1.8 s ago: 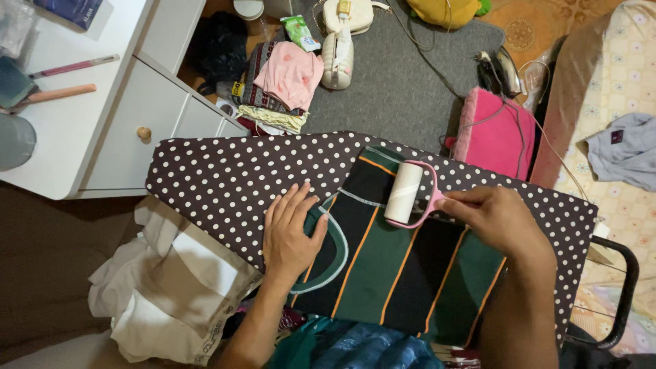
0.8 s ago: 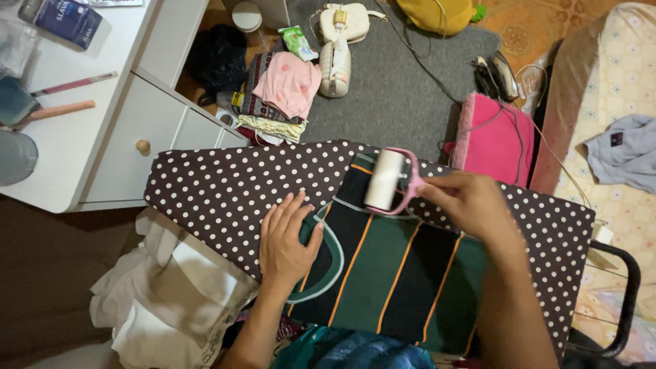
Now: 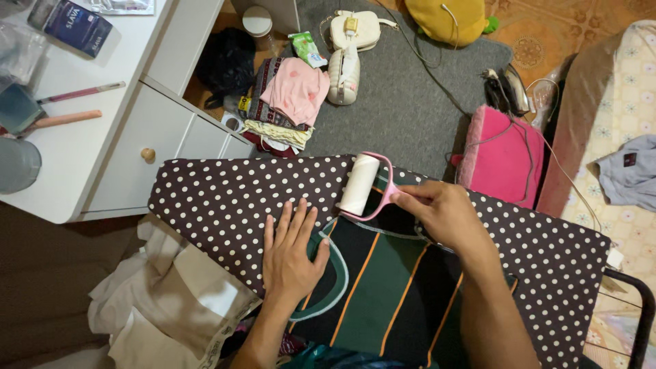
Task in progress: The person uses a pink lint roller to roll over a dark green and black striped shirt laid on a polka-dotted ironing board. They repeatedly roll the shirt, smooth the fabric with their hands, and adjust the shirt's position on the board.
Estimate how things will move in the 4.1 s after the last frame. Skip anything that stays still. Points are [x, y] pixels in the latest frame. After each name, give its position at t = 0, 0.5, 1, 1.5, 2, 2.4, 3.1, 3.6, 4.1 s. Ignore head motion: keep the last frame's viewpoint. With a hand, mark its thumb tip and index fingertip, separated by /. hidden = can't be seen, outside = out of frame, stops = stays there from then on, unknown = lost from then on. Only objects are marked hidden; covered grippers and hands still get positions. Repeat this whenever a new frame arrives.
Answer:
pink lint roller: [370, 188] [391, 197] [422, 209] [400, 203] [371, 196] [420, 234] [416, 250] [449, 263] [436, 257]
right hand: [401, 199]/[403, 192] [421, 209]/[424, 202] [452, 219]/[456, 213] [432, 215]/[434, 207] [405, 208]/[406, 202] [455, 247]/[458, 235] [448, 267]/[452, 257] [482, 281]/[486, 271] [472, 277]/[473, 270]

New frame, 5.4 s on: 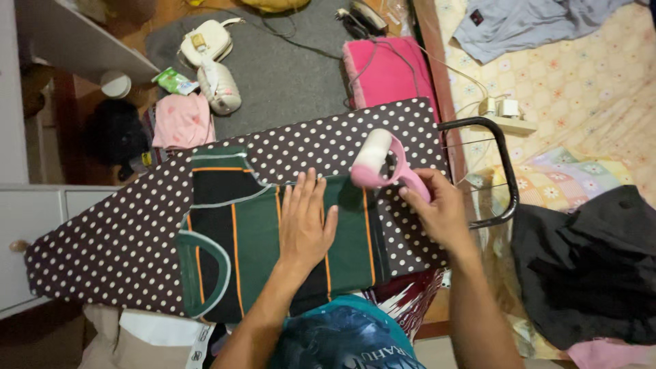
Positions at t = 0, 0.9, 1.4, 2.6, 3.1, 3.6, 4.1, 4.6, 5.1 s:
pink lint roller: [382, 164] [424, 143] [430, 143] stops
green and black striped shirt: [275, 238] [275, 238] [275, 238] [276, 236] [245, 231] [193, 235] [213, 211] [306, 204] [298, 214]
left hand: [335, 208]/[321, 178] [415, 200]/[402, 162] [352, 202]/[344, 175] [204, 277]/[176, 267] [173, 275]/[157, 267] [105, 275]/[108, 273] [239, 280]/[224, 250] [366, 253]/[367, 224] [253, 243]/[258, 232]
right hand: [403, 189]/[407, 174] [425, 188]/[447, 162] [384, 203]/[399, 177] [177, 250]/[177, 211] [150, 221]/[157, 212] [79, 210]/[82, 202] [249, 146]/[248, 139] [364, 143]/[365, 132] [297, 225]/[298, 202]

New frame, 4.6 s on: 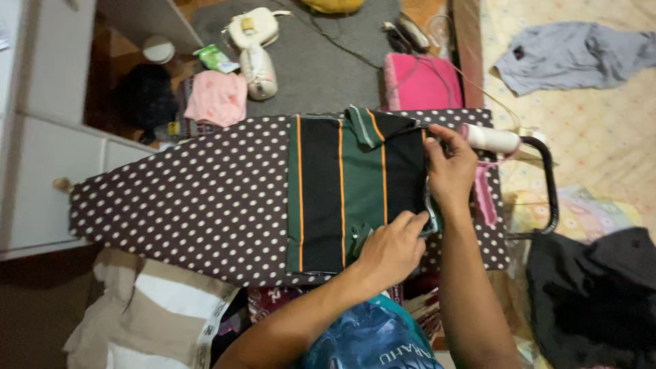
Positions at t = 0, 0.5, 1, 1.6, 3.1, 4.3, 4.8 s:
green and black striped shirt: [359, 190] [357, 195] [378, 183] [375, 185] [357, 197] stops
left hand: [421, 241]/[424, 215] [316, 215]/[320, 205] [334, 233]/[324, 214] [323, 213]/[315, 208] [305, 162]/[297, 139] [274, 192]/[256, 190] [330, 249]/[319, 229]
right hand: [429, 140]/[430, 130] [359, 204]/[365, 182] [344, 231]/[345, 198] [347, 227]/[352, 196] [317, 161]/[324, 131] [313, 174]/[326, 137] [388, 256]/[398, 236]

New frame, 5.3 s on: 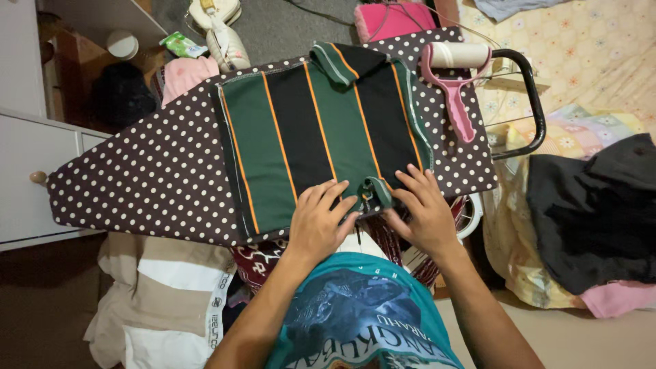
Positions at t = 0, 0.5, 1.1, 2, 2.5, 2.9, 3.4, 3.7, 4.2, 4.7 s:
green and black striped shirt: [322, 138] [327, 142] [329, 143] [322, 139] [323, 119] [304, 124] [296, 99] [292, 89] [301, 100] [315, 99]
left hand: [356, 216]/[354, 199] [379, 225]/[380, 202] [388, 232]/[389, 216] [345, 89]/[346, 58] [257, 93]/[246, 75] [222, 94]/[216, 86] [217, 65]/[211, 59] [211, 52]/[205, 45] [265, 113]/[247, 93] [249, 159]/[230, 136]
right hand: [390, 208]/[395, 192] [423, 211]/[423, 201] [436, 215]/[437, 210] [359, 80]/[360, 56] [360, 65]/[360, 58] [358, 56]/[360, 55] [352, 28]/[355, 28] [349, 16]/[353, 16] [338, 95]/[337, 73] [376, 149]/[390, 117]

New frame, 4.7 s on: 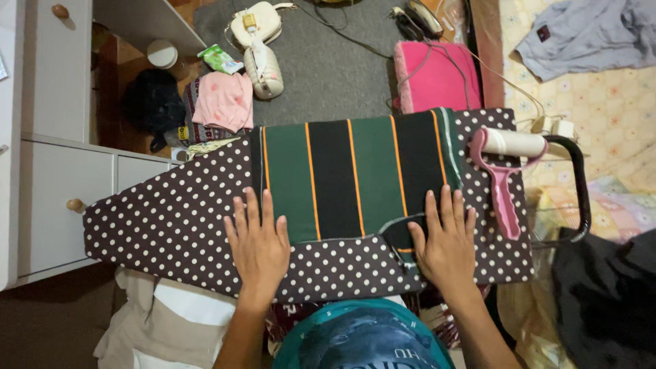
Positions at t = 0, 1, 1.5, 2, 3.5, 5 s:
pink lint roller: [509, 154] [509, 154] [496, 149] [472, 192] [444, 235] [467, 231]
left hand: [282, 217]/[265, 191] [482, 205]/[470, 162] [479, 205]/[472, 161] [416, 231]/[413, 193] [380, 243]/[377, 229] [375, 240]/[375, 233]
right hand: [412, 224]/[431, 193] [494, 191]/[518, 170] [485, 196]/[497, 187] [494, 216]/[511, 203] [476, 232]/[478, 221] [495, 227]/[500, 218]

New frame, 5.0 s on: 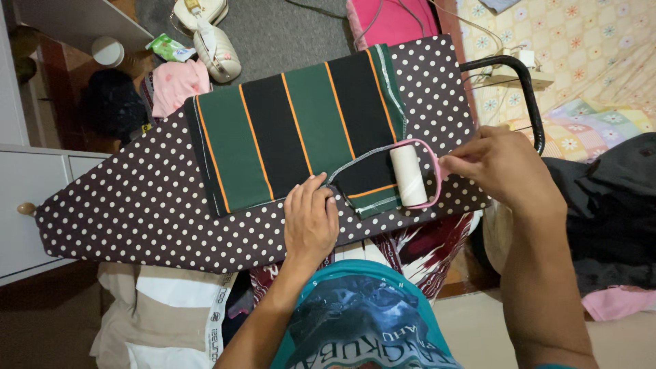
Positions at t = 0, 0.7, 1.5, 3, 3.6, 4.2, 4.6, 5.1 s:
pink lint roller: [417, 174] [418, 174] [408, 151] [341, 168] [334, 170] [256, 193] [248, 193] [293, 183]
left hand: [331, 199]/[329, 192] [331, 198]/[328, 192] [331, 199]/[328, 192] [207, 202]/[194, 181] [200, 206]/[188, 184] [194, 208]/[186, 188] [186, 207]/[186, 189] [195, 201]/[189, 190]
right hand: [442, 165]/[448, 156] [444, 164]/[452, 155] [437, 143]/[443, 135] [363, 155]/[372, 150] [355, 158]/[367, 157] [274, 178]/[292, 180] [267, 183]/[285, 182] [305, 171]/[327, 166]

